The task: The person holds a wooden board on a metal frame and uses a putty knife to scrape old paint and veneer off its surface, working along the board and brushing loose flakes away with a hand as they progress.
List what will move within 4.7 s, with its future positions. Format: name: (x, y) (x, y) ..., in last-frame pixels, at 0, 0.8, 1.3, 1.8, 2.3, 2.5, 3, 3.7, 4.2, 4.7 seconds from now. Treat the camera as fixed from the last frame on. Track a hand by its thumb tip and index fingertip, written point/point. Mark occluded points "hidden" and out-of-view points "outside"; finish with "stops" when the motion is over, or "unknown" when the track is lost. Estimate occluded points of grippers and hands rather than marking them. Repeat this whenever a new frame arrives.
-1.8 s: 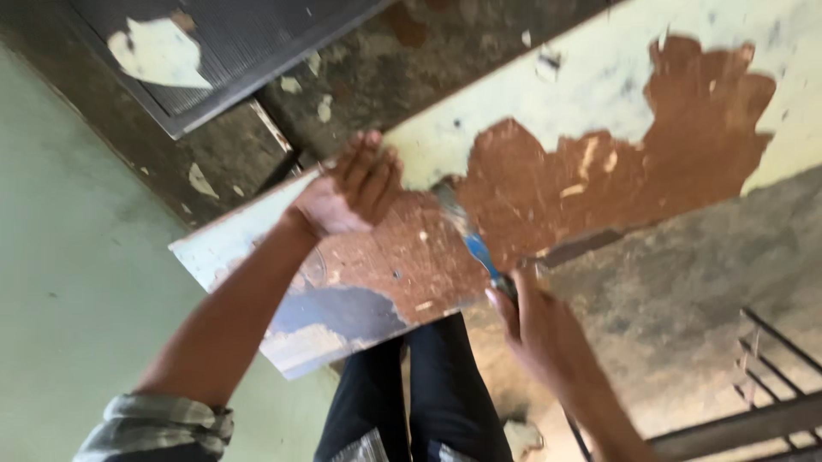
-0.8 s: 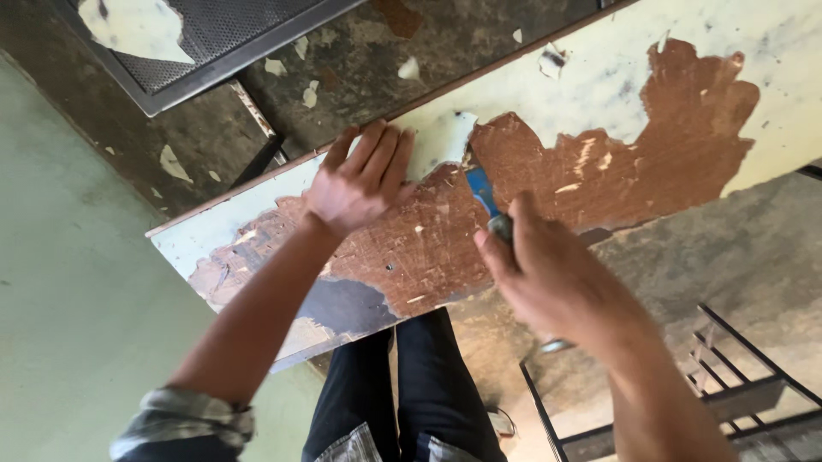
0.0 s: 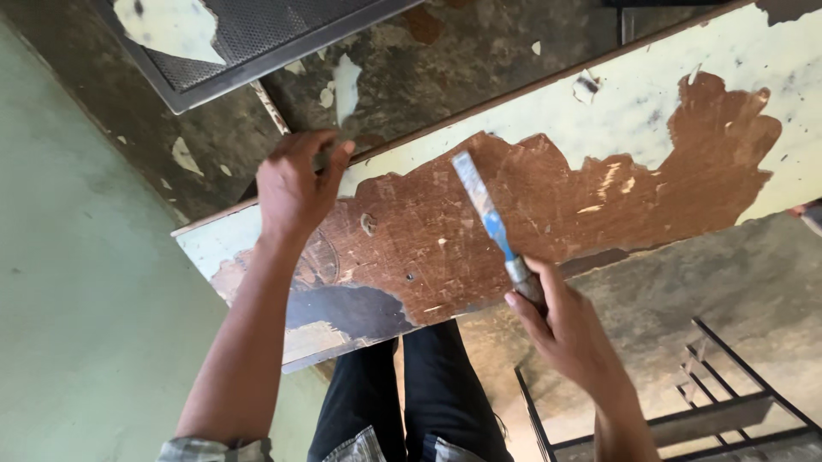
blue-necked chisel scraper: (497, 231) (467, 219) (481, 223) (483, 236) (530, 197) (496, 229) (483, 242) (491, 227) (487, 209) (477, 216)
left hand: (348, 138)/(335, 135) (362, 149)/(349, 170) (369, 148)/(348, 170) (365, 146)/(344, 167) (375, 150)/(350, 139) (384, 157)/(371, 135) (359, 134)/(351, 151) (361, 131)/(355, 143) (364, 134)/(353, 152) (367, 142)/(356, 133)
right hand: (513, 293)/(519, 266) (469, 267)/(483, 256) (496, 268)/(506, 257) (492, 276)/(498, 272) (529, 246)/(510, 251) (505, 276)/(509, 267) (501, 285)/(510, 277) (509, 266)/(522, 262) (504, 251)/(515, 251) (495, 257)/(512, 259)

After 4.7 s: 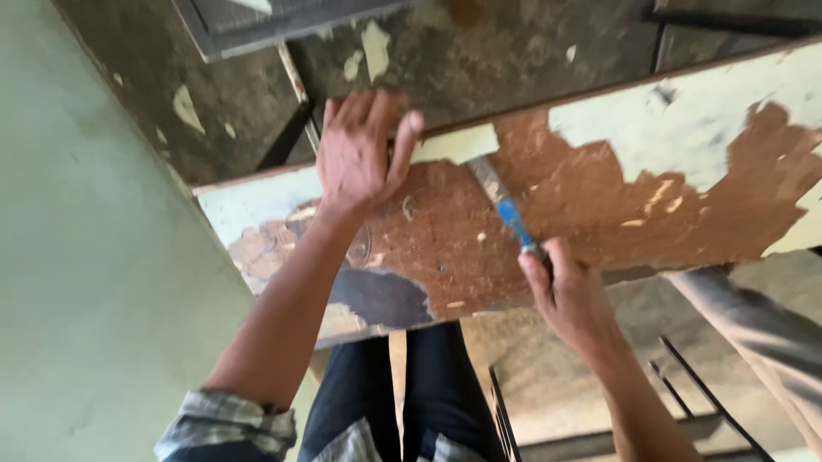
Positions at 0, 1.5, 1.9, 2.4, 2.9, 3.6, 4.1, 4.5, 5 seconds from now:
blue-necked chisel scraper: (510, 216) (491, 183) (494, 165) (504, 174) (479, 156) (468, 219) (438, 216) (410, 228) (370, 242)
pointed cream laminate strip: hidden (366, 163) (366, 163) (366, 163) (334, 174) (177, 176) hidden hidden hidden
left hand: (417, 123)/(400, 112) (335, 153)/(308, 115) (373, 167)/(330, 118) (409, 163)/(397, 148) (378, 177)/(365, 185) (213, 202)/(152, 202) (217, 190)/(224, 167) (215, 186)/(239, 176) (242, 178)/(237, 182)
right hand: (524, 260)/(539, 263) (530, 215)/(547, 221) (534, 194)/(553, 189) (564, 215)/(583, 208) (518, 179)/(527, 170) (498, 249)/(504, 232) (457, 251)/(463, 231) (416, 269)/(427, 263) (363, 280)/(380, 272)

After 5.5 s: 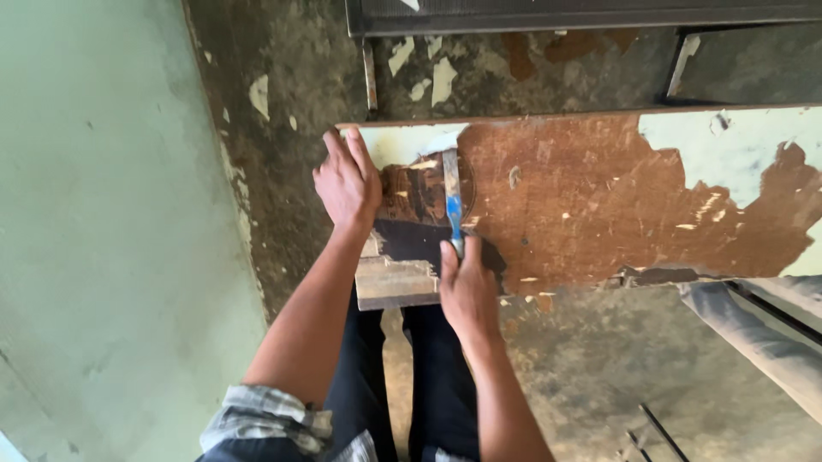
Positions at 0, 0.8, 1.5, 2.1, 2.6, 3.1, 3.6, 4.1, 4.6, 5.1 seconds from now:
blue-necked chisel scraper: (455, 212) (458, 240) (448, 224) (433, 223) (451, 233) (450, 235) (428, 230) (445, 219) (450, 222) (492, 249)
small white laminate chip: hidden hidden hidden (417, 151) (499, 172) stops
left hand: (351, 127)/(344, 133) (344, 136)/(356, 147) (333, 137)/(346, 142) (338, 139)/(354, 143) (333, 141)/(361, 145) (361, 143)/(357, 166) (357, 141)/(353, 161) (354, 141)/(351, 158) (364, 136)/(348, 139) (450, 157)/(434, 144)
right hand: (446, 242)/(456, 238) (461, 272)/(471, 268) (447, 247)/(458, 252) (427, 254)/(427, 272) (452, 263)/(464, 258) (439, 260)/(443, 274) (419, 257)/(413, 267) (424, 243)/(427, 253) (441, 250)/(432, 264) (494, 279)/(499, 277)

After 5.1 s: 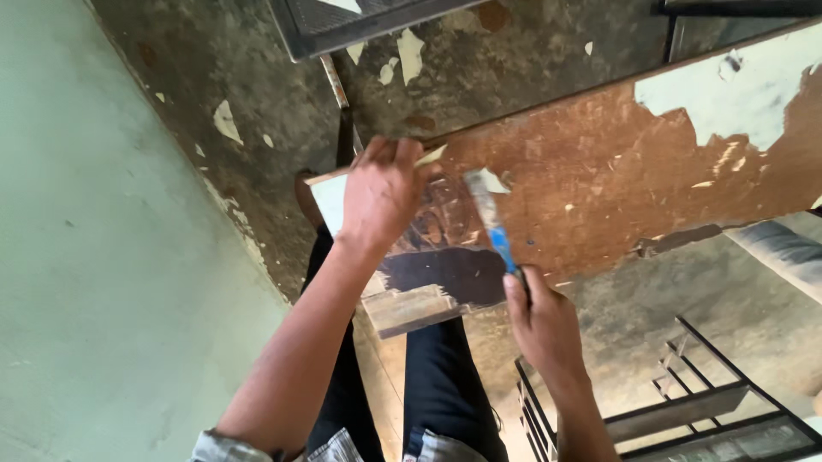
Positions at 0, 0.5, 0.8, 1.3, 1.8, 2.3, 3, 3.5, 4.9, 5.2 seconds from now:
blue-necked chisel scraper: (500, 243) (516, 211) (531, 162) (578, 80) (492, 216) (459, 194) (478, 205) (457, 216) (471, 228) (466, 250)
small white laminate chip: (495, 182) (495, 182) (495, 182) (501, 143) hidden hidden hidden hidden hidden hidden
left hand: (434, 162)/(414, 152) (315, 123)/(280, 87) (383, 176)/(348, 148) (346, 189)/(329, 173) (332, 216)/(354, 221) (328, 228)/(362, 223) (335, 224)/(367, 231) (328, 222)/(362, 237) (363, 240)/(398, 251) (361, 241)/(392, 257)
right hand: (508, 276)/(512, 269) (516, 249)/(515, 254) (494, 212)/(524, 202) (498, 166)/(534, 149) (529, 245)/(526, 222) (489, 208)/(489, 190) (507, 232)/(518, 225) (480, 236)/(492, 246) (497, 254)/(513, 243) (482, 273)/(496, 267)

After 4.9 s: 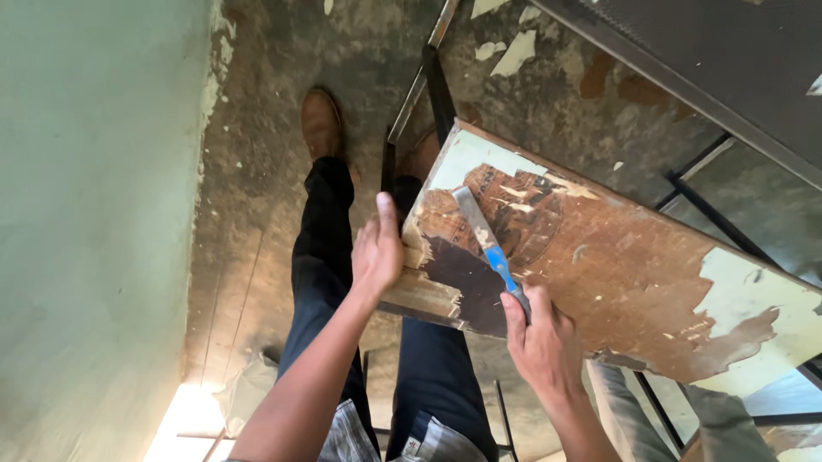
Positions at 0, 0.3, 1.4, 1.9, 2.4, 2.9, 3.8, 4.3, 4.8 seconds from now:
blue-necked chisel scraper: (497, 262) (473, 274) (467, 274) (412, 270) (384, 251) (410, 264) (406, 259) (441, 275) (439, 266)
left hand: (385, 198)/(392, 224) (385, 199)/(384, 226) (391, 201)/(400, 242) (381, 211)/(404, 228) (396, 217)/(407, 211) (378, 211)/(397, 224) (383, 200)/(402, 216) (434, 176)/(413, 181) (402, 199)/(400, 186)
right hand: (508, 300)/(524, 298) (477, 304)/(489, 305) (469, 321)/(483, 299) (395, 319)/(400, 308) (366, 299)/(373, 283) (390, 304)/(399, 297) (398, 298)/(402, 289) (426, 317)/(436, 304) (431, 309)/(440, 302)

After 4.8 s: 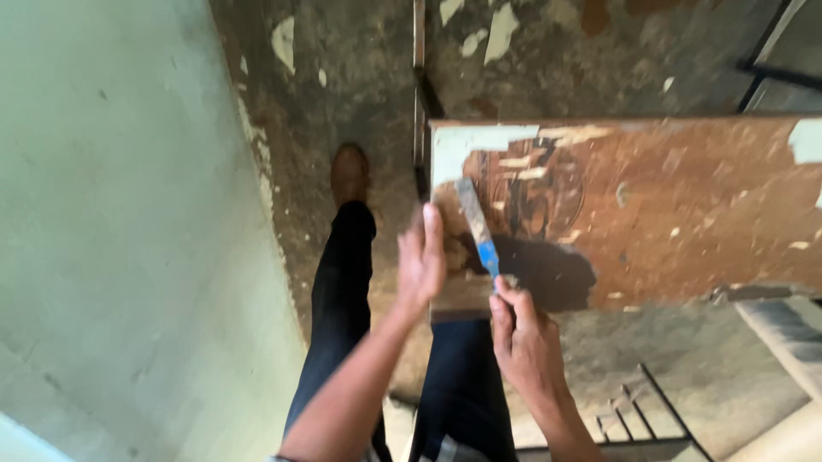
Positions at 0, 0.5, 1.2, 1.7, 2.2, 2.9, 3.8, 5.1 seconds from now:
blue-necked chisel scraper: (488, 257) (500, 244) (491, 252) (490, 257) (487, 258) (552, 236) (552, 174) (568, 162)
left hand: (425, 208)/(425, 197) (422, 220)/(423, 211) (426, 216)/(447, 208) (426, 216)/(441, 207) (427, 215)/(441, 206) (383, 171)/(370, 154) (418, 181)/(430, 174) (424, 158)/(439, 173)
right hand: (495, 300)/(503, 291) (511, 282)/(517, 271) (502, 289)/(509, 277) (496, 294)/(504, 285) (511, 301)/(505, 291) (561, 280)/(568, 272) (588, 209)/(589, 200) (610, 190)/(605, 173)

